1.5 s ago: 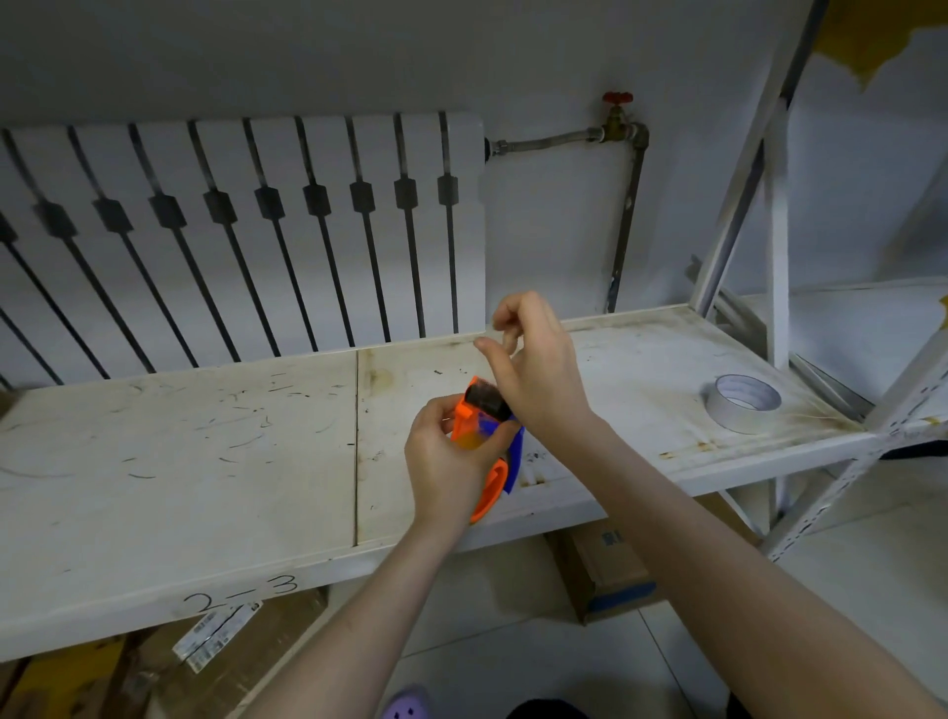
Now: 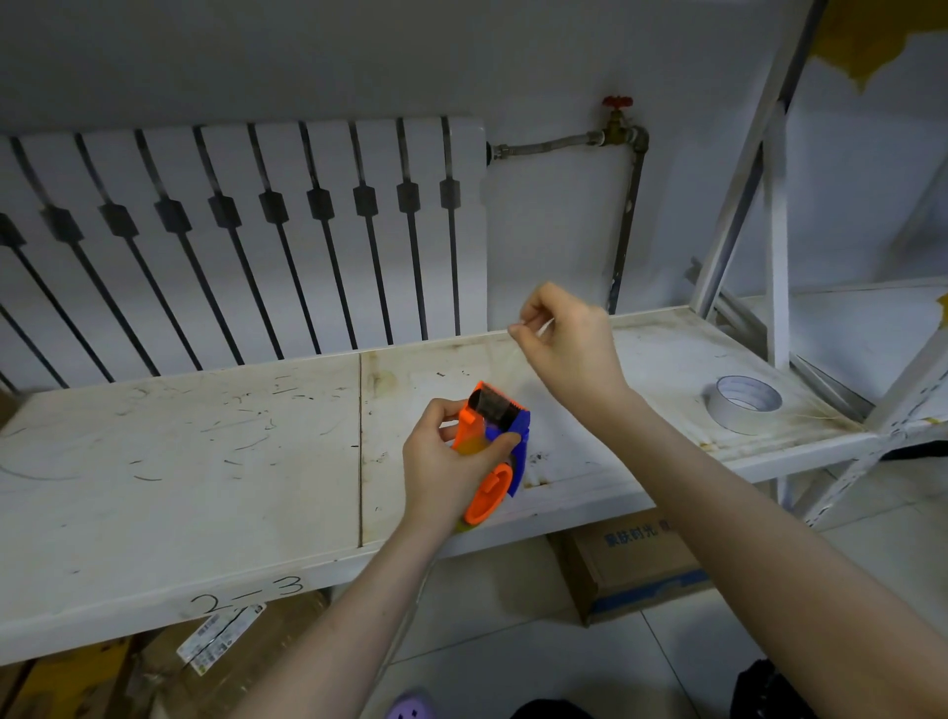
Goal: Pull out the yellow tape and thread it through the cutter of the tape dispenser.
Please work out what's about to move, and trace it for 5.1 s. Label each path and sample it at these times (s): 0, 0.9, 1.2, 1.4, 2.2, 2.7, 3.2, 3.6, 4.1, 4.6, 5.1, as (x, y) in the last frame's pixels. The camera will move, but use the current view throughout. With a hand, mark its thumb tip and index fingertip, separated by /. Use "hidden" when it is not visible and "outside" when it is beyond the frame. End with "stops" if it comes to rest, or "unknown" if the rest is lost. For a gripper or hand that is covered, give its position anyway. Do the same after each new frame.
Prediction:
orange and blue tape dispenser with yellow tape roll: (492, 455) (505, 453) (506, 455) (507, 453) (459, 468) (463, 469) (462, 469) (461, 467) (462, 462) (474, 469) (498, 460)
left hand: (517, 433)/(477, 406) (536, 436)/(496, 408) (535, 433)/(495, 404) (535, 431)/(485, 393) (507, 484)/(492, 467) (519, 487)/(497, 473) (521, 493)/(505, 485) (513, 486)/(499, 478) (532, 484)/(502, 452) (538, 464)/(522, 429) (532, 437)/(507, 394)
right hand: (518, 322)/(523, 320) (529, 332)/(539, 335) (532, 322)/(552, 313) (517, 352)/(554, 316) (564, 456)/(585, 452) (590, 460)/(608, 464) (592, 481)/(607, 481) (591, 476)/(605, 477) (581, 452)/(588, 447) (590, 422)/(606, 424) (571, 374)/(594, 375)

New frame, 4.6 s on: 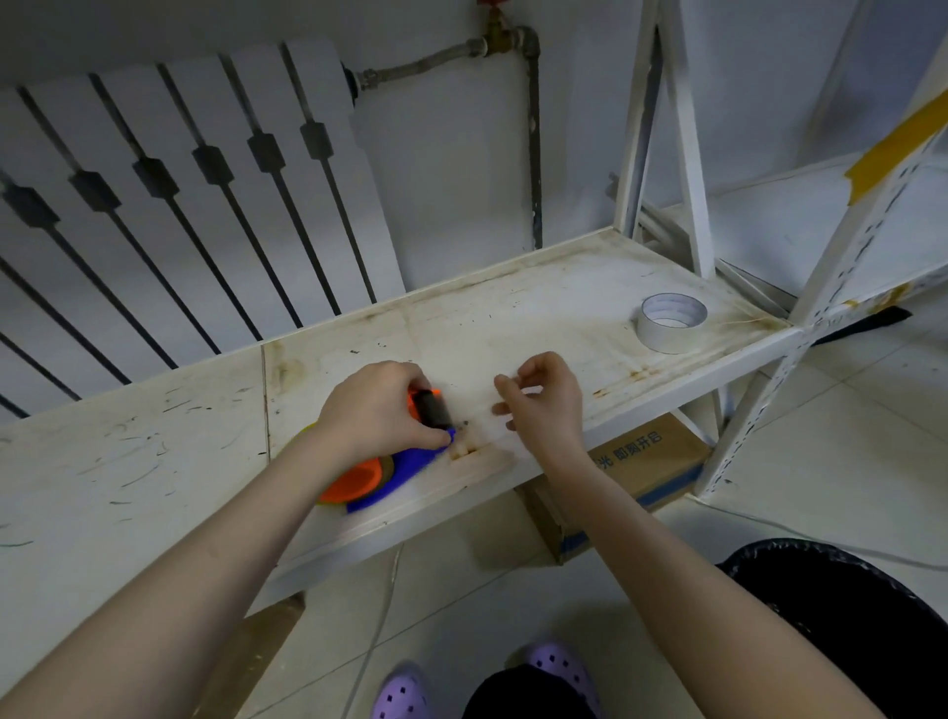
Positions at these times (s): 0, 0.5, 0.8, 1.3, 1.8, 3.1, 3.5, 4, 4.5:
orange and blue tape dispenser with yellow tape roll: (382, 457) (393, 447) (382, 448) (378, 449) (372, 452) (387, 454) (402, 435) (512, 337) (529, 346)
left hand: (451, 437)/(431, 400) (426, 414)/(392, 369) (411, 416)/(373, 367) (397, 420)/(361, 371) (364, 429)/(337, 382) (359, 364)/(366, 374) (387, 383)/(380, 376) (396, 410)/(399, 414) (388, 399)/(388, 392)
right hand: (504, 377)/(520, 376) (462, 332)/(487, 328) (441, 358)/(468, 356) (418, 381)/(438, 391) (395, 391)/(406, 416) (383, 479)/(366, 435) (408, 470)/(389, 421) (492, 388)/(538, 303) (512, 397)/(560, 318)

